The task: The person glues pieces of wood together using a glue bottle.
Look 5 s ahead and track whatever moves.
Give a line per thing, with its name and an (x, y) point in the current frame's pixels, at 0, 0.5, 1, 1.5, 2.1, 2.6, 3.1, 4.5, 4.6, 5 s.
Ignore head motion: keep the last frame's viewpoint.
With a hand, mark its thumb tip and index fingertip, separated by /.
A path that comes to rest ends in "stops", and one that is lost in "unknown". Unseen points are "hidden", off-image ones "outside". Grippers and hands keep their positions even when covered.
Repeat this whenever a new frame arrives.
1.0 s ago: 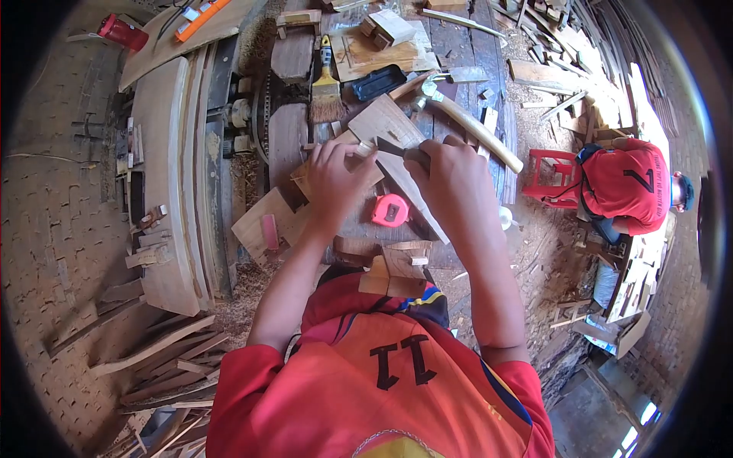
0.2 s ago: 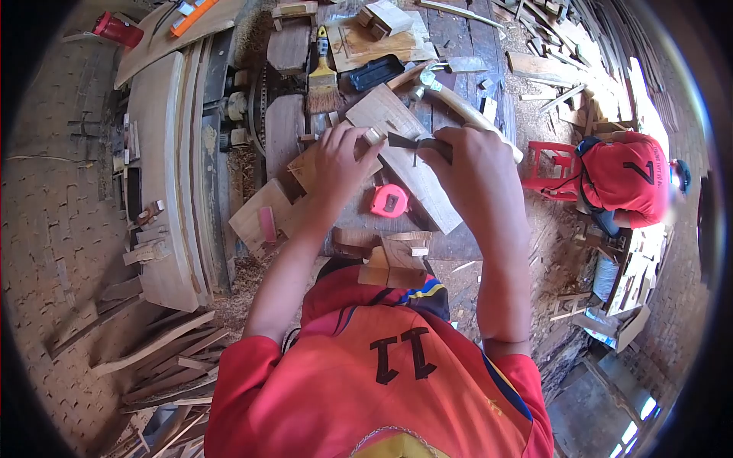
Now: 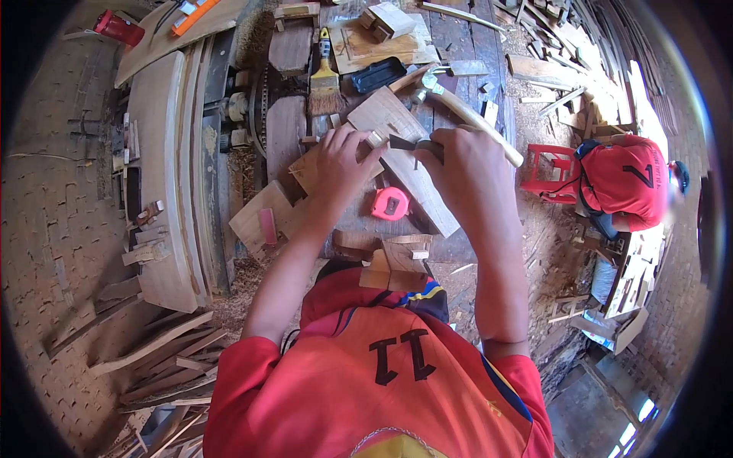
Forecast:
wood-handled chisel: (426, 145) (418, 125) (391, 131) stops
wooden piece with thick end block: hidden hidden outside outside (267, 15) (153, 364) (176, 377) (273, 350) (275, 350) (297, 341)
curved wooden strip with small end block: hidden hidden hidden hidden hidden hidden (232, 248) (393, 232) (395, 243) (419, 337)
left hand: (384, 148)/(367, 137) (362, 146)/(345, 134) (342, 161)/(327, 144) (322, 191)/(298, 171) (273, 159)/(247, 125) (159, 246)/(228, 157) (258, 397)/(214, 315) (263, 334)/(279, 312) (265, 331)/(281, 309) (272, 321)/(289, 299)
right hand: (423, 152)/(440, 154) (435, 130)/(442, 119) (408, 81)/(410, 65) outside (283, 28)/(310, 14) (179, 392)/(189, 363) (341, 232)/(261, 173) (370, 221)/(325, 213) (374, 225)/(327, 219) (365, 241)/(290, 219)

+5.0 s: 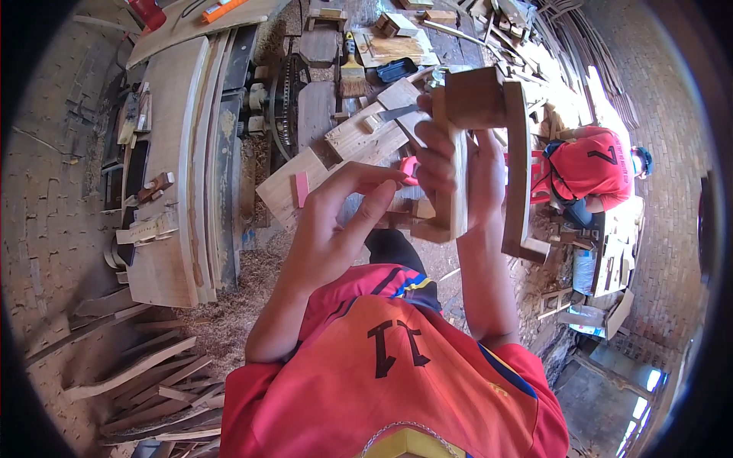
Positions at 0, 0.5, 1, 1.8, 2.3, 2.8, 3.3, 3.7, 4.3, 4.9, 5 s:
wooden piece with thick end block: (455, 155) (428, 168) (367, 201) (257, 228) (236, 233) (251, 268) (249, 275) (221, 274) (251, 230) (326, 160) (342, 154)
curved wooden strip with small end block: (518, 172) (474, 202) (424, 213) (287, 216) (255, 214) (318, 204) (331, 180) (334, 147) (335, 166) (454, 120) (481, 119)
left hand: (390, 188)/(398, 176) (401, 183)/(377, 134) (379, 208)/(361, 155) (276, 237)/(262, 212) (225, 231)/(238, 207) (184, 230)/(207, 196) (189, 225)/(223, 210) (184, 241)/(213, 232) (221, 193)/(265, 196) (334, 151)/(332, 156) (351, 150)/(340, 155)
right hand: (471, 107)/(417, 94) (466, 122)/(393, 123) (379, 169)/(355, 179) (288, 221)/(305, 220) (250, 219)/(260, 201) (203, 225)/(218, 193) (213, 244)/(218, 204) (284, 218)/(283, 157) (318, 202)/(320, 137) (444, 127)/(448, 112) (472, 123)/(476, 111)

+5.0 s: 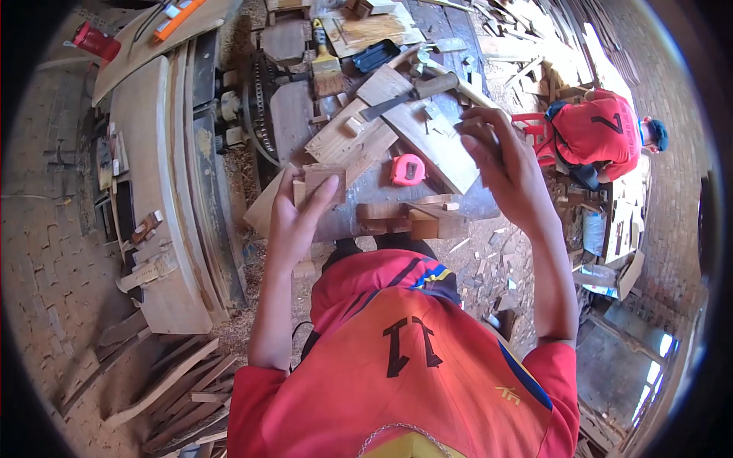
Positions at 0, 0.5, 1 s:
wooden piece with thick end block: (317, 195) (331, 162) (335, 157)
curved wooden strip with small end block: (479, 133) (462, 156) (456, 156)
left hand: (329, 181)/(319, 181) (349, 155)/(323, 157) (352, 150)/(327, 152)
right hand: (468, 141)/(473, 121) (459, 169)/(461, 150) (457, 170)/(458, 149)

